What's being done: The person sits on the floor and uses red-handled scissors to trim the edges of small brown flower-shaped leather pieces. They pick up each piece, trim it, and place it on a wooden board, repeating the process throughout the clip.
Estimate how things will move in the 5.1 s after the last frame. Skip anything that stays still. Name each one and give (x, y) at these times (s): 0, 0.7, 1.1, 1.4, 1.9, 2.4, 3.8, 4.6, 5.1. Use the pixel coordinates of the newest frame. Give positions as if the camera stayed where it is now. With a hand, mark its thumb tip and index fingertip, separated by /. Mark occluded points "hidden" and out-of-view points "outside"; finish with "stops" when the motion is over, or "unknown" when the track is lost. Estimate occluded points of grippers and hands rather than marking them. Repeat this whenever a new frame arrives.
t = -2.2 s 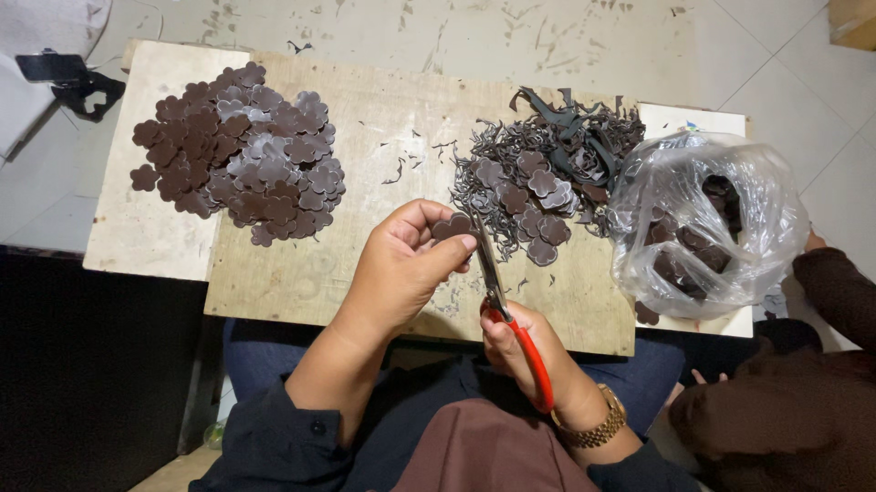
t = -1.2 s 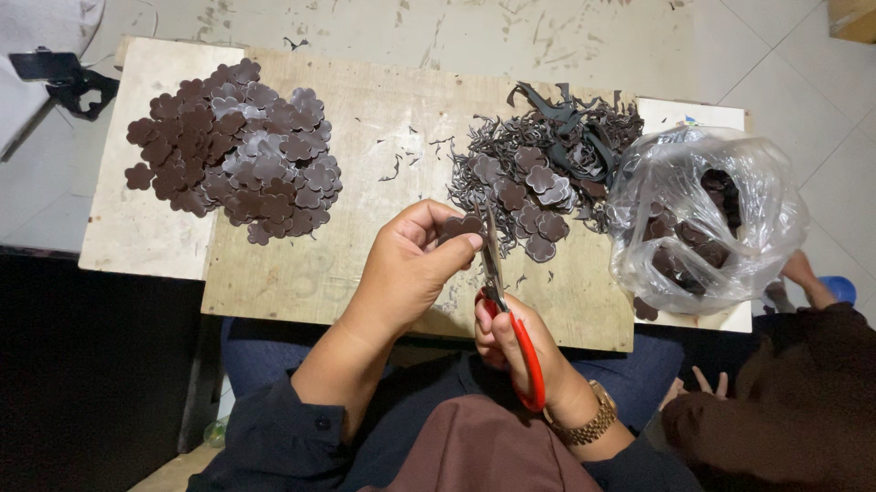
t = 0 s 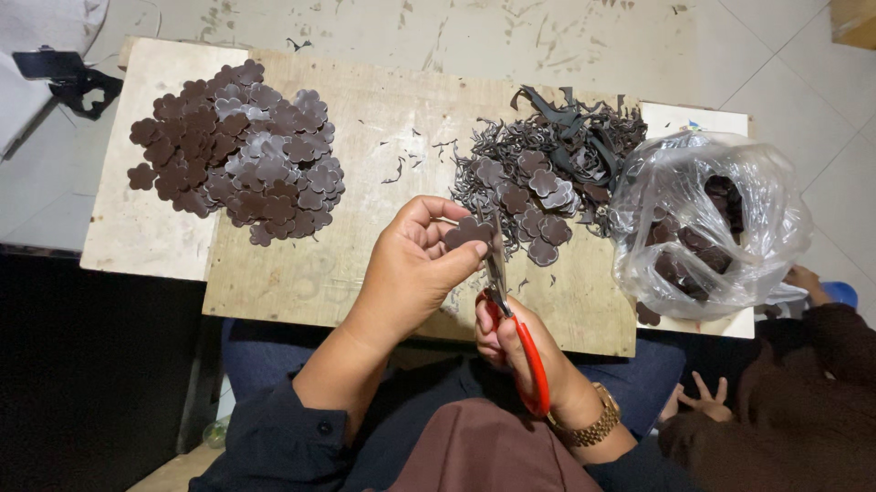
brown flower-shaped leather piece: (468, 236) (466, 236) (467, 231) (467, 232) (470, 236) (479, 248) (487, 258) stops
left hand: (478, 248)/(467, 216) (480, 246)/(466, 215) (472, 243)/(460, 209) (473, 246)/(459, 211) (476, 248)/(462, 216) (479, 257)/(474, 244) (484, 255)/(482, 247) stops
right hand: (506, 322)/(485, 333) (507, 321)/(488, 334) (504, 322)/(488, 337) (503, 323)/(485, 336) (507, 320)/(485, 334) (504, 335)/(472, 330) (515, 338)/(471, 331) (513, 328)/(476, 333) (514, 323)/(482, 337)

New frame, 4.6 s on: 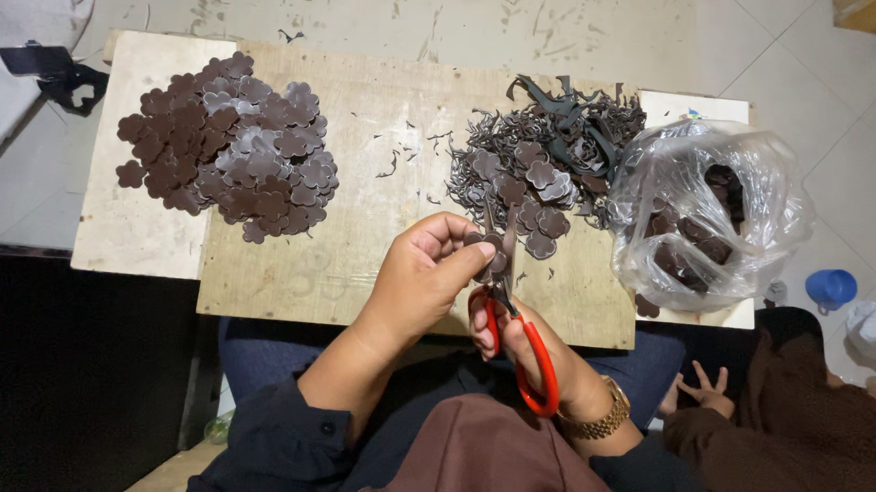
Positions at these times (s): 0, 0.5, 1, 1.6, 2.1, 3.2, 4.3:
brown flower-shaped leather piece: (486, 253) (482, 251) (488, 251) (481, 248) (473, 247) (461, 241) (455, 231)
left hand: (483, 251)/(483, 245) (481, 246)/(479, 243) (485, 246)/(481, 246) (478, 245)/(476, 241) (473, 241)/(474, 238) (464, 237)/(464, 238) (462, 232)/(460, 226)
right hand: (511, 321)/(474, 327) (512, 316)/(480, 331) (505, 315)/(485, 324) (506, 315)/(488, 330) (503, 318)/(489, 332) (494, 319)/(480, 333) (493, 316)/(481, 332)

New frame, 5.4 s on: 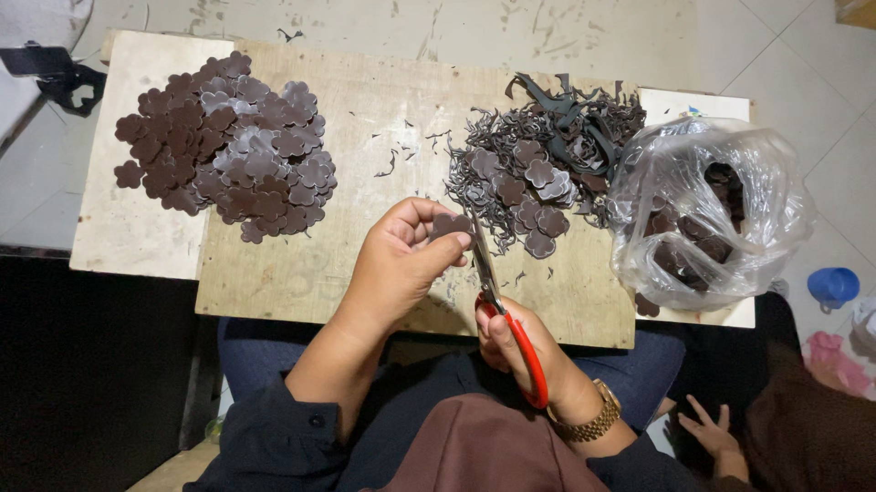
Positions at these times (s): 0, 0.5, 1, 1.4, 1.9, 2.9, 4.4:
brown flower-shaped leather piece: (452, 230) (455, 236) (454, 236) (455, 235) (459, 234) (463, 239) (476, 231)
right hand: (496, 317)/(485, 337) (499, 323)/(482, 339) (501, 324)/(480, 337) (502, 319)/(484, 336) (504, 317)/(487, 333) (506, 321)/(484, 335) (512, 334)/(468, 318)

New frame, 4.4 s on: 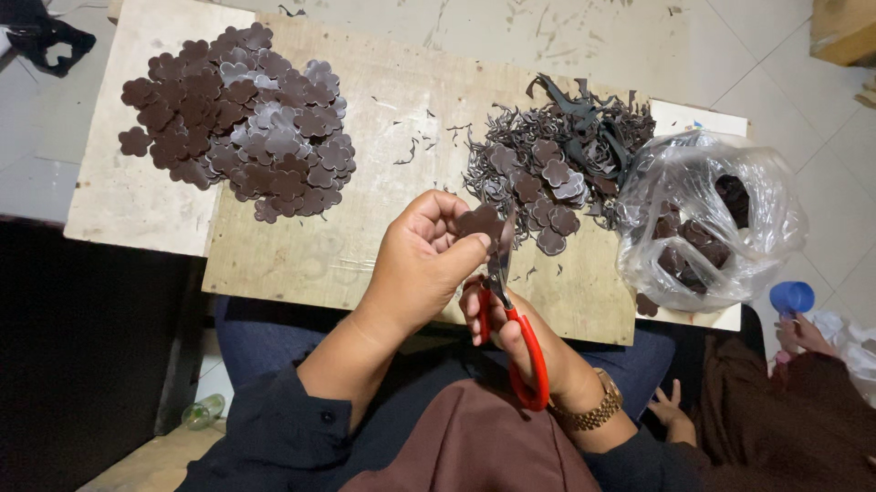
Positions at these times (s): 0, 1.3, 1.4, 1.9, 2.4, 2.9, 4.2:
left hand: (481, 239)/(474, 221) (478, 239)/(469, 223) (478, 241)/(470, 225) (479, 239)/(467, 227) (481, 243)/(470, 233) (483, 249)/(479, 237) (479, 247)/(477, 243)
right hand: (515, 328)/(466, 311) (516, 323)/(479, 321) (516, 325)/(477, 321) (511, 320)/(479, 324) (510, 325)/(473, 317) (511, 326)/(468, 314) (514, 328)/(459, 309)

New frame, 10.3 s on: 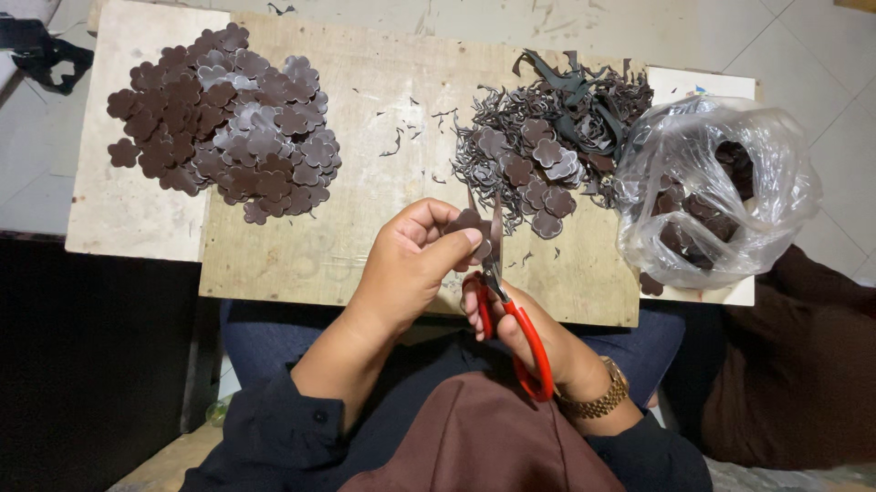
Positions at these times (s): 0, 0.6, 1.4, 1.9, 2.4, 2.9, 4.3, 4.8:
right hand: (510, 323)/(462, 300) (513, 314)/(468, 302) (513, 305)/(473, 308) (504, 299)/(479, 308) (503, 295)/(486, 312) (496, 294)/(484, 317) (496, 314)/(459, 278) (507, 312)/(461, 278)

